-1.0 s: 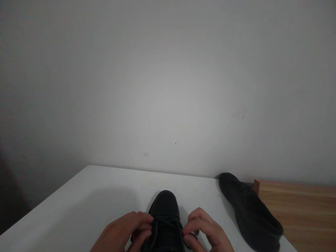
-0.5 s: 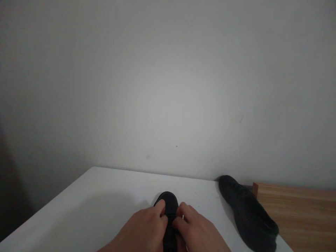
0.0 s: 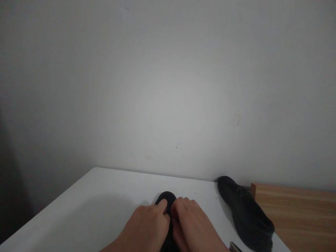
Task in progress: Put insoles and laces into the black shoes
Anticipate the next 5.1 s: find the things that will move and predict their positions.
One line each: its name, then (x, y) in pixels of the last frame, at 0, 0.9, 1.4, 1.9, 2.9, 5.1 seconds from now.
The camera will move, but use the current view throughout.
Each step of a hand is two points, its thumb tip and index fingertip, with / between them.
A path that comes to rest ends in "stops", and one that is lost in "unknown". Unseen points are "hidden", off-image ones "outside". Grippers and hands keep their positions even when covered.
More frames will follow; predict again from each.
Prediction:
black shoelace: (170, 221) (169, 222) (169, 221) (168, 218) (170, 212) hidden
left hand: (163, 235)/(163, 238) (156, 233)/(148, 245) (160, 235)/outside (159, 239)/outside (170, 207)/(171, 217) unknown
right hand: (180, 220)/(170, 218) (183, 239)/(192, 251) unknown

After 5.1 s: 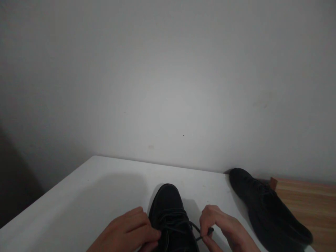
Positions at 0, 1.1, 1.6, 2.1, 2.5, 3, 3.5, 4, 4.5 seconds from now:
black shoelace: hidden hidden (194, 242) (194, 230) (195, 236) (186, 240) (194, 242) (195, 247) (194, 239)

